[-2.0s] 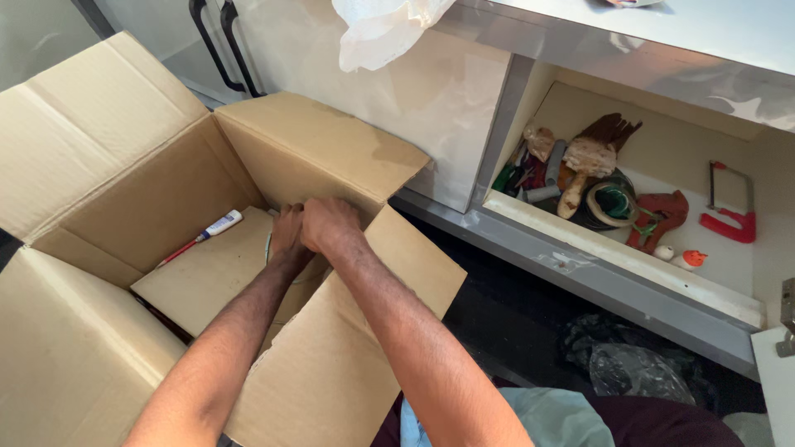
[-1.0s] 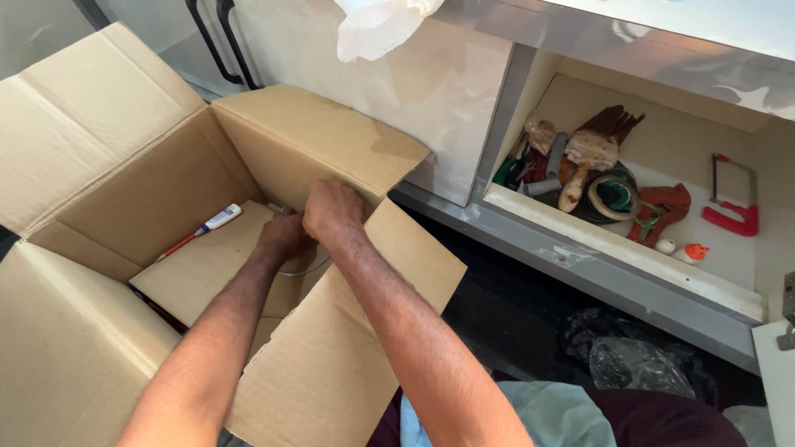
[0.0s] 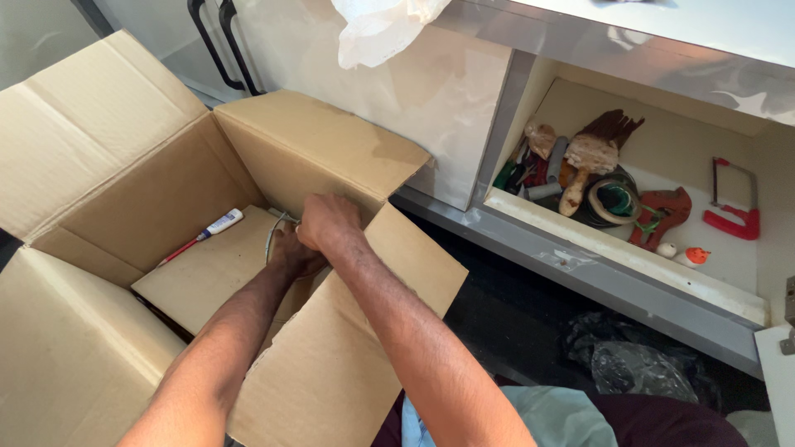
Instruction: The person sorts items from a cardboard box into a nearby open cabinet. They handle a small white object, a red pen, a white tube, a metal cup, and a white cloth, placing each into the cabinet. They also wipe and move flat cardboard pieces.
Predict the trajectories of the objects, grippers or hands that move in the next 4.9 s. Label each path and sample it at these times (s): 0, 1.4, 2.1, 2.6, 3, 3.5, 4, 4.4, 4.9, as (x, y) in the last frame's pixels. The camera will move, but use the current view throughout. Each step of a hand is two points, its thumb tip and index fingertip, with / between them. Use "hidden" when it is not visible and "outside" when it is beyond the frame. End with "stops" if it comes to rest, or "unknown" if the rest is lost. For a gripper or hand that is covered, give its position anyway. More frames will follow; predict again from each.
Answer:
small white plastic pieces: hidden hidden hidden hidden (296, 201) (277, 168) (280, 172) (278, 169) (279, 166)
left hand: (335, 256)/(320, 233) (321, 229)/(306, 212) (322, 229)/(303, 209) (309, 219)/(305, 214) (297, 220)/(307, 208) (277, 169)/(281, 169) (274, 157)/(282, 162) (274, 148)/(290, 165) (273, 147)/(289, 161)
right hand: (306, 230)/(316, 219) (298, 230)/(311, 218) (301, 229)/(314, 216) (303, 228)/(315, 216) (307, 220)/(310, 204) (283, 183)/(287, 169) (287, 161)/(287, 165) (286, 164)/(288, 174) (284, 158)/(290, 166)

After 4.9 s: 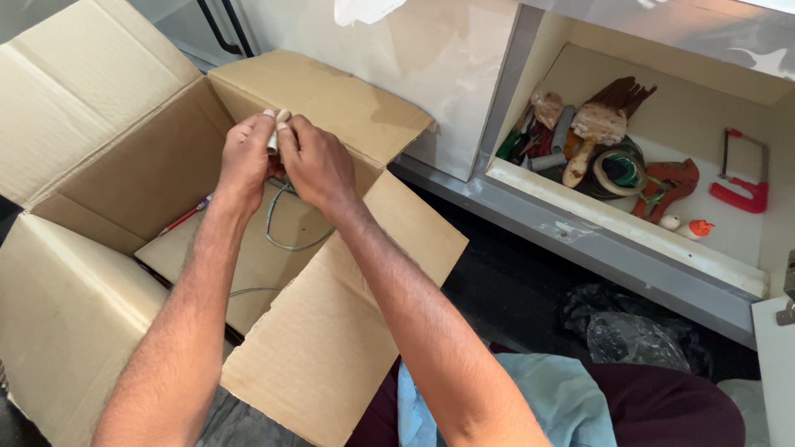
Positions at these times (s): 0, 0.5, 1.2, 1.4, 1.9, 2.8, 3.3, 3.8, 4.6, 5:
small white plastic pieces: (276, 133) (284, 136) (278, 128) (279, 129) (275, 130) (283, 127) (298, 121) (374, 116) (531, 158) (571, 171)
left hand: (269, 113)/(287, 128) (277, 114)/(298, 118) (255, 113)/(268, 127) (253, 114)/(270, 126) (252, 120)/(266, 124) (256, 101)/(279, 115) (271, 102)/(289, 117) (368, 116)/(387, 110) (516, 176)/(508, 157) (537, 196)/(545, 173)
right hand: (281, 124)/(287, 134) (294, 122)/(290, 149) (262, 139)/(285, 110) (262, 142)/(286, 115) (266, 132)/(279, 121) (282, 123)/(292, 113) (292, 121)/(298, 112) (383, 114)/(389, 108) (547, 157)/(554, 152) (581, 173)/(585, 171)

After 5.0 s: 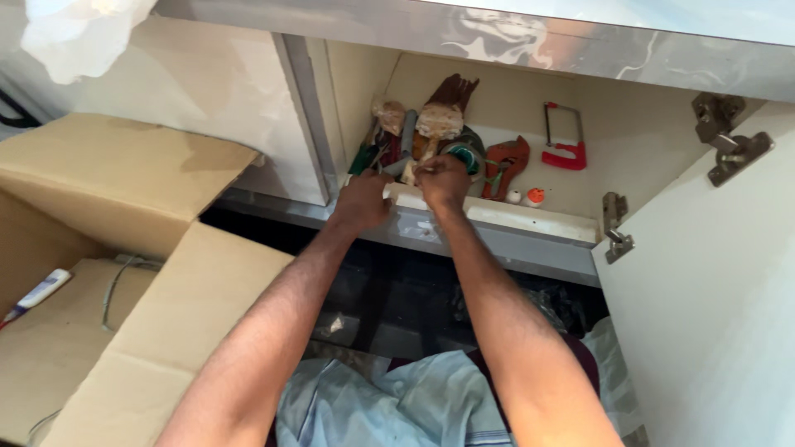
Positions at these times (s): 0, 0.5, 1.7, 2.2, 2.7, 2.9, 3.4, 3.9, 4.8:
small white plastic pieces: (417, 170) (405, 180) (399, 175) stops
left hand: (387, 203)/(389, 180) (396, 210)/(392, 176) (396, 213)/(397, 189) (380, 196)/(377, 172) (322, 180)/(328, 161) (268, 166)/(281, 141) (84, 204)/(103, 204) (119, 302)/(127, 298) (116, 371)/(109, 361)
right hand: (420, 172)/(423, 169) (419, 176)/(420, 174) (401, 187)/(406, 184) (398, 184)/(398, 183) (320, 177)/(327, 173) (265, 173)/(276, 170) (80, 235)/(90, 219) (103, 310)/(107, 297) (112, 326)/(128, 297)

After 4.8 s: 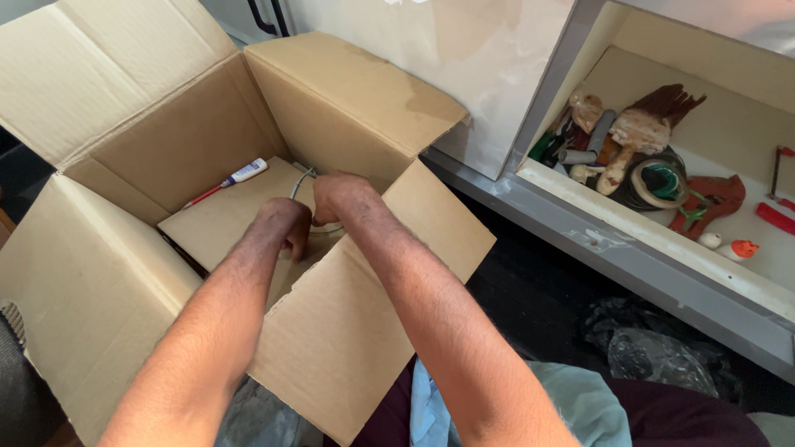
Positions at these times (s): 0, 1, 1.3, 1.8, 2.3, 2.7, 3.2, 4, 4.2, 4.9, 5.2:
red pencil with black end: (206, 194) (206, 194) (206, 194) (206, 194) (205, 198) (208, 196) (207, 201) hidden hidden (255, 197) (266, 191)
white glue tube with blue cap: (247, 171) (247, 171) (247, 171) (258, 169) (267, 180) (259, 173) (260, 173) (276, 180) (275, 178) (296, 183) (302, 183)
left hand: (295, 263)/(288, 252) (283, 193)/(261, 170) (285, 186)/(251, 161) (279, 193)/(252, 173) (275, 185)/(249, 181) (255, 188)/(245, 181) (254, 193)/(244, 184) (261, 197)/(252, 188) (262, 195)/(252, 187) (277, 201)/(274, 197) (295, 197)/(303, 192)
right hand: (318, 226)/(330, 206) (337, 213)/(338, 206) (332, 217)/(335, 207) (327, 217)/(334, 203) (323, 218)/(333, 204) (325, 218)/(334, 203) (326, 218)/(334, 202) (326, 215)/(332, 203) (322, 216)/(330, 201) (325, 210)/(323, 190) (328, 200)/(316, 175)

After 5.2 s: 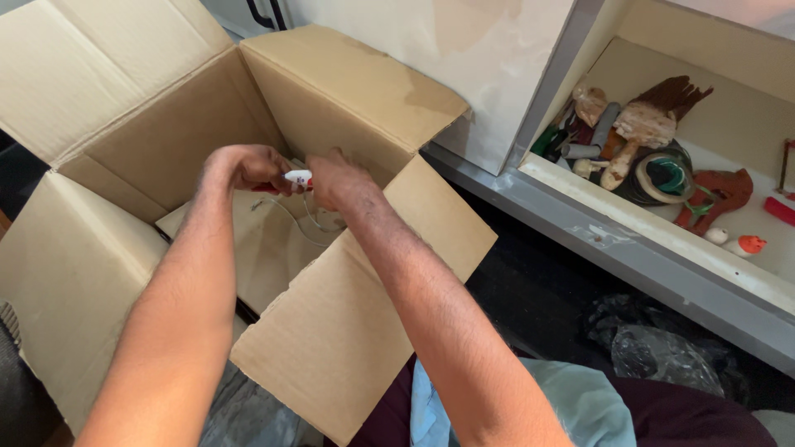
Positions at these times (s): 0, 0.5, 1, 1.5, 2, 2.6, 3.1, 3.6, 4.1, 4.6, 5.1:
red pencil with black end: (262, 187) (266, 170) (262, 116) (261, 108) (271, 106) (275, 100) (270, 108) (278, 89) (276, 85) (279, 86) (290, 85)
white glue tube with blue cap: (298, 179) (299, 147) (306, 138) (300, 120) (307, 113) (318, 105) (308, 115) (323, 92) (319, 89) (318, 95) (339, 95)
left hand: (292, 193)/(300, 188) (300, 162)/(298, 170) (293, 121)/(285, 128) (287, 102)/(293, 107) (296, 85)/(308, 96) (301, 82)/(310, 87) (291, 93)/(305, 90) (300, 57)/(312, 66) (292, 56)/(316, 59) (291, 61)/(313, 64) (315, 56)/(336, 76)
right hand: (324, 196)/(311, 171) (313, 166)/(321, 148) (316, 164)/(325, 140) (303, 132)/(309, 119) (318, 104)/(319, 101) (313, 112)/(328, 102) (306, 118)/(308, 111) (319, 103)/(332, 93) (319, 93)/(326, 96) (334, 82)/(325, 106) (324, 78)/(330, 105)

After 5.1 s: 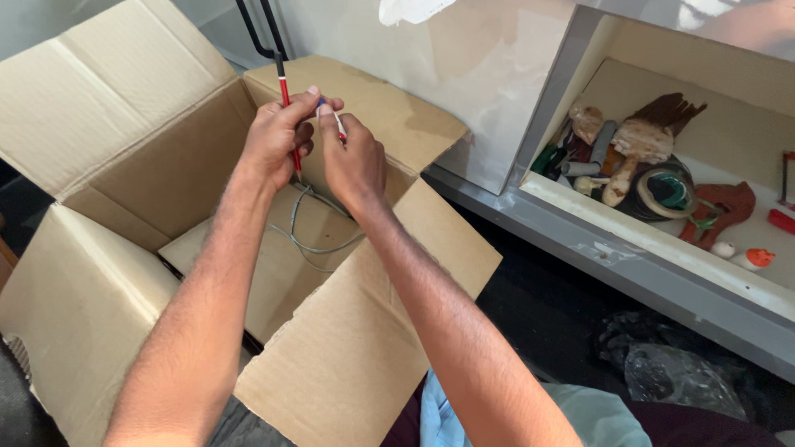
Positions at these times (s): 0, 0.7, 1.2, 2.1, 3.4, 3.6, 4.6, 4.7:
red pencil with black end: (289, 118) (295, 120) (299, 125) (342, 108) (553, 214) (563, 214) (594, 229) (596, 230)
white glue tube with blue cap: (337, 124) (323, 119) (338, 123) (357, 105) (605, 181) (634, 188) (675, 233) (673, 235)
left hand: (313, 89)/(334, 106) (313, 89)/(331, 110) (316, 88)/(339, 103) (343, 105)/(356, 98) (572, 208)/(560, 193) (577, 216)/(567, 199) (611, 233)/(595, 219) (612, 233)/(595, 220)
right hand: (322, 109)/(329, 133) (330, 113)/(321, 136) (323, 122)/(336, 118) (347, 122)/(362, 103) (595, 195)/(610, 194) (621, 206)/(638, 204) (679, 230)/(681, 237) (677, 232)/(679, 239)

